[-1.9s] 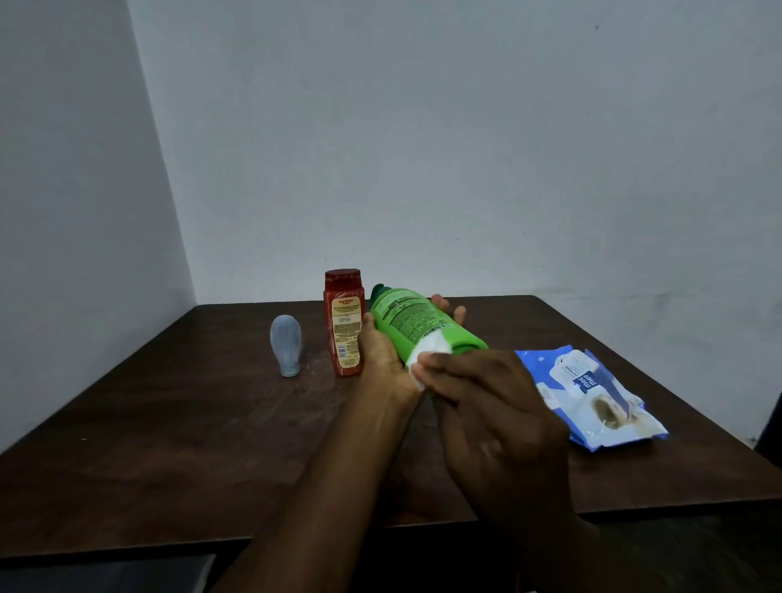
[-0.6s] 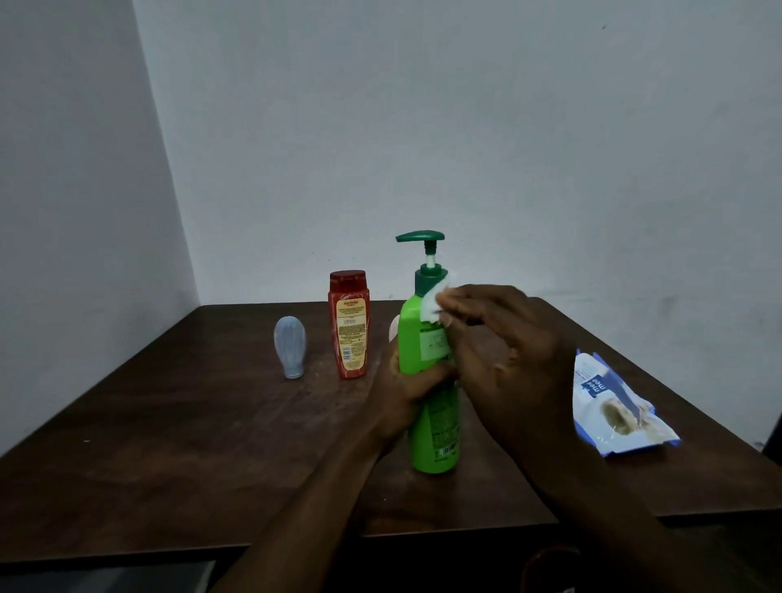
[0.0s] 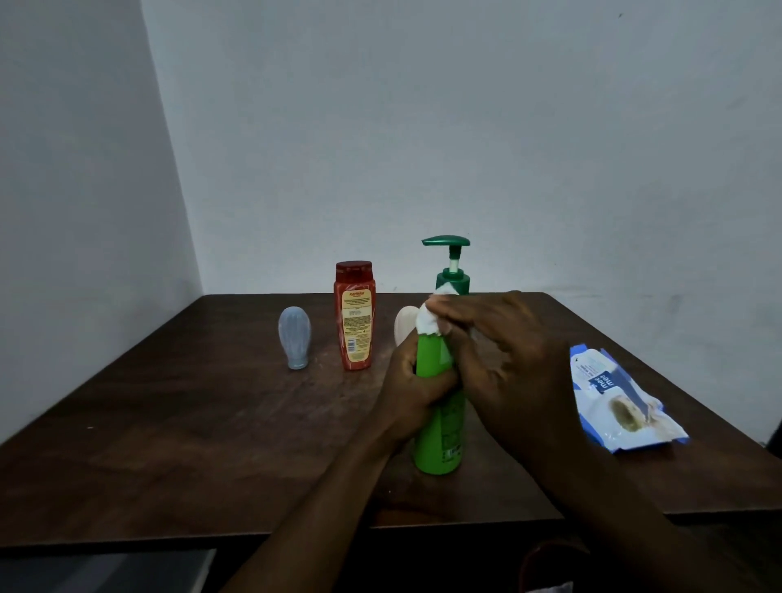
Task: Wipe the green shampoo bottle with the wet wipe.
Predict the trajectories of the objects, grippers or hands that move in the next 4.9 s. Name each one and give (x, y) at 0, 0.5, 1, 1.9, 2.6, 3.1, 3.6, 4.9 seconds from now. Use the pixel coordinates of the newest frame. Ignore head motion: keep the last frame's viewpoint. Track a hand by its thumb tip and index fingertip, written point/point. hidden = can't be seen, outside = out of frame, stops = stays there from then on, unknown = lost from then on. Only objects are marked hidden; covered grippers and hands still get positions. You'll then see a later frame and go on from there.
green pump shampoo bottle: (439, 364) (442, 366) (444, 371) (453, 369) (453, 368) (450, 366) (449, 372) (458, 372)
white wet wipe: hidden (479, 312) (474, 308) (458, 310) (469, 305) (460, 302) (451, 302) (439, 288)
left hand: (466, 365)/(452, 341) (481, 368)/(468, 345) (468, 352)/(474, 346) (481, 370)/(446, 313) (498, 371)/(455, 318) (497, 372)/(432, 314) (472, 378)/(444, 324) (496, 372)/(434, 330)

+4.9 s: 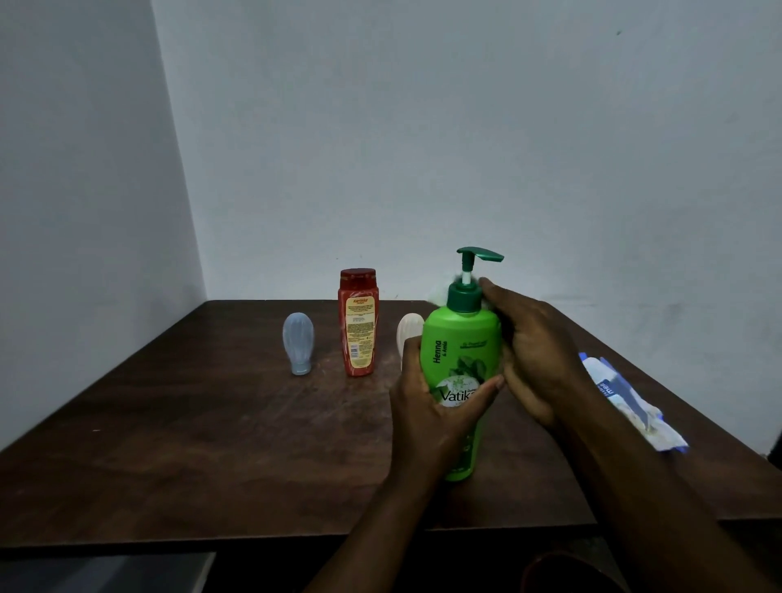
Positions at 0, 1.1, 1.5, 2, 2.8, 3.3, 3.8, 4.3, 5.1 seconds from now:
white wet wipe: (441, 295) (481, 307) (433, 298) (466, 306) (459, 293) (475, 276) (476, 274) (469, 279) (506, 290)
right hand: (481, 284)/(454, 289) (493, 295)/(480, 276) (475, 274)/(445, 285) (489, 339)/(475, 285) (492, 314)/(463, 290) (488, 284)/(491, 237) (477, 268)/(465, 227) (468, 273)/(520, 221) (499, 273)/(509, 246)

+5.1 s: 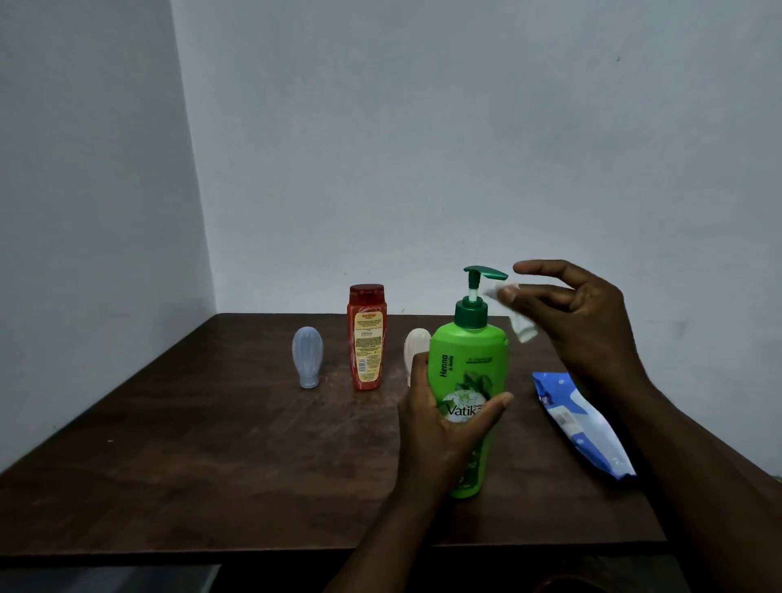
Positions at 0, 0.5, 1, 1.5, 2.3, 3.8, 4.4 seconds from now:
white wet wipe: (512, 308) (488, 262) (508, 283) (451, 265) (530, 300) (449, 333) (471, 331)
left hand: (504, 397)/(444, 355) (506, 391)/(437, 345) (503, 397)/(445, 355) (502, 399)/(444, 355) (502, 400)/(443, 356) (486, 400)/(453, 347) (439, 358)/(463, 358)
right hand: (505, 292)/(515, 266) (457, 264)/(452, 258) (510, 284)/(513, 267) (460, 258)/(456, 252) (541, 298)/(522, 278) (476, 357)/(456, 334) (481, 362)/(469, 337)

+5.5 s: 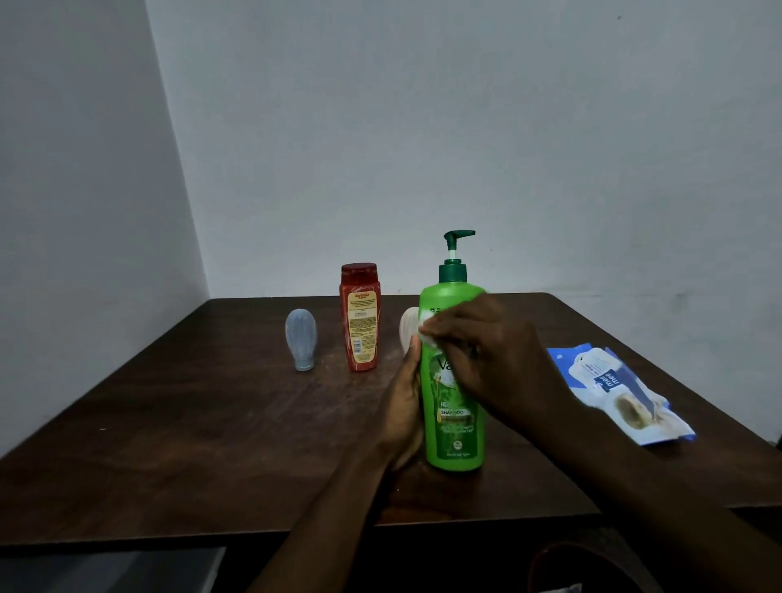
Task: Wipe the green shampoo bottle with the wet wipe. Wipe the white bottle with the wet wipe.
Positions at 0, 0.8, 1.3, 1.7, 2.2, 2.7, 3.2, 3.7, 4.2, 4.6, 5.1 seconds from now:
green pump shampoo bottle: (447, 369) (459, 367) (481, 365) (504, 336) (472, 301) stops
white wet wipe: (426, 324) (487, 406) (502, 406) (523, 369) (488, 330) (491, 327) (479, 328) (460, 344) (452, 330) (420, 337) (406, 385)
small white squeeze bottle: (409, 329) (409, 329) (409, 329) (409, 329) (409, 329) (409, 329) (409, 329) (421, 329) (434, 352) (424, 366) (415, 357)
left hand: (426, 347)/(466, 345) (442, 389)/(449, 356) (454, 393)/(458, 349) (484, 359)/(478, 335) (456, 325)/(452, 310) (458, 322)/(453, 305) (426, 319)/(409, 289) (422, 361)/(401, 333) (433, 391)/(427, 372) (428, 399)/(423, 378) (421, 401)/(422, 380)
right hand: (443, 340)/(428, 329) (486, 412)/(489, 388) (496, 413)/(505, 378) (516, 376)/(527, 347) (480, 335)/(490, 316) (484, 331)/(493, 312) (478, 331)/(481, 315) (463, 344)/(461, 331) (463, 345)/(452, 315) (440, 351)/(427, 331) (432, 398)/(413, 384)

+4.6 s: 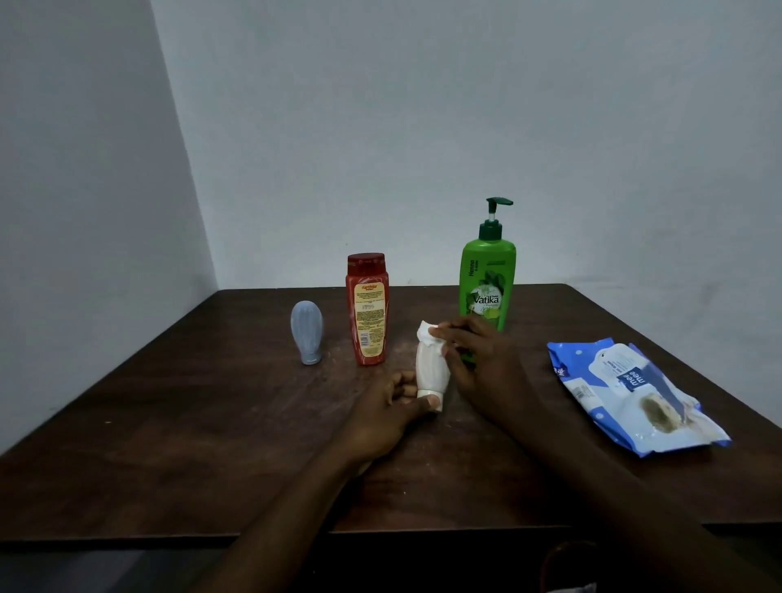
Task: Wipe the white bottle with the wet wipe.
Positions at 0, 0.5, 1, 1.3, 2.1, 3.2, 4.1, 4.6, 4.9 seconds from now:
white wet wipe: (429, 333) (414, 384) (426, 322) (433, 350) (419, 311) (426, 314) (416, 354) (418, 292) (408, 298)
small white squeeze bottle: (431, 368) (423, 359) (420, 365) (414, 360) (418, 359) (416, 357) (399, 336) (397, 339) (395, 341)
left hand: (438, 399)/(432, 376) (430, 401)/(431, 379) (432, 396)/(428, 369) (428, 390)/(427, 367) (434, 391)/(424, 366) (431, 388)/(425, 359) (409, 356)/(419, 343) (412, 356)/(422, 346) (409, 351)/(425, 352)
right hand: (451, 348)/(437, 327) (441, 398)/(421, 384) (446, 325)/(436, 312) (445, 362)/(439, 347) (434, 315)/(426, 304) (442, 312)/(429, 304) (416, 361)/(417, 347) (431, 295)/(427, 280) (434, 308)/(416, 290)

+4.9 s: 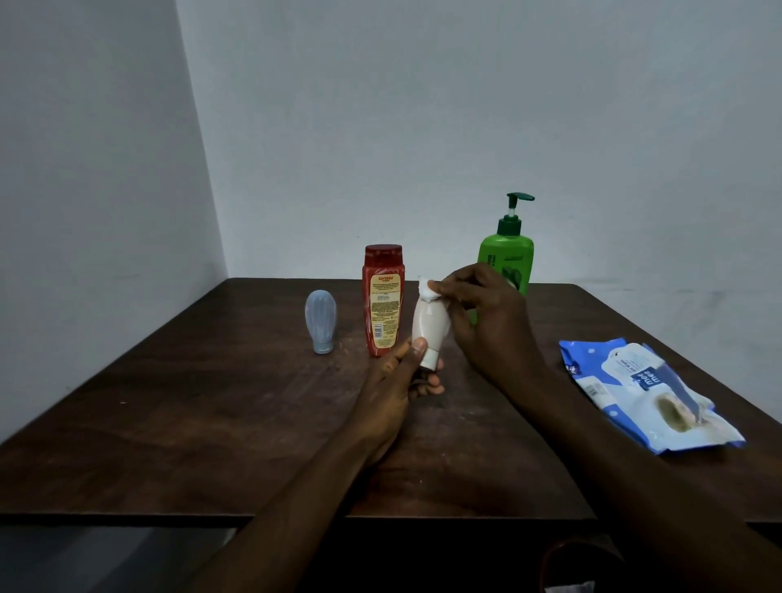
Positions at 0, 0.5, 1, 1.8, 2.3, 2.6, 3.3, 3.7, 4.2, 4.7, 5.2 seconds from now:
white wet wipe: (428, 290) (421, 334) (443, 279) (431, 323) (420, 311) (428, 344) (470, 287) (454, 336) (420, 354) (439, 352) (430, 364)
small white squeeze bottle: (430, 326) (433, 316) (434, 321) (435, 319) (429, 337) (444, 308) (444, 320) (427, 318) (417, 316) (418, 318) (415, 325)
left hand: (429, 342)/(443, 343) (426, 340)/(446, 337) (429, 342)/(445, 337) (425, 344)/(446, 334) (439, 350)/(441, 323) (442, 358)/(448, 331) (439, 351)/(435, 320) (428, 350)/(441, 336) (424, 353)/(437, 340) (421, 352)/(433, 335) (423, 354)/(436, 344)
right hand: (454, 300)/(437, 282) (442, 347)/(429, 322) (461, 281)/(455, 268) (449, 322)/(442, 307) (431, 309)/(417, 304) (442, 352)/(428, 350) (479, 273)/(460, 279) (453, 321)/(443, 316) (444, 365)/(427, 345) (452, 351)/(446, 331) (442, 369)/(435, 349)

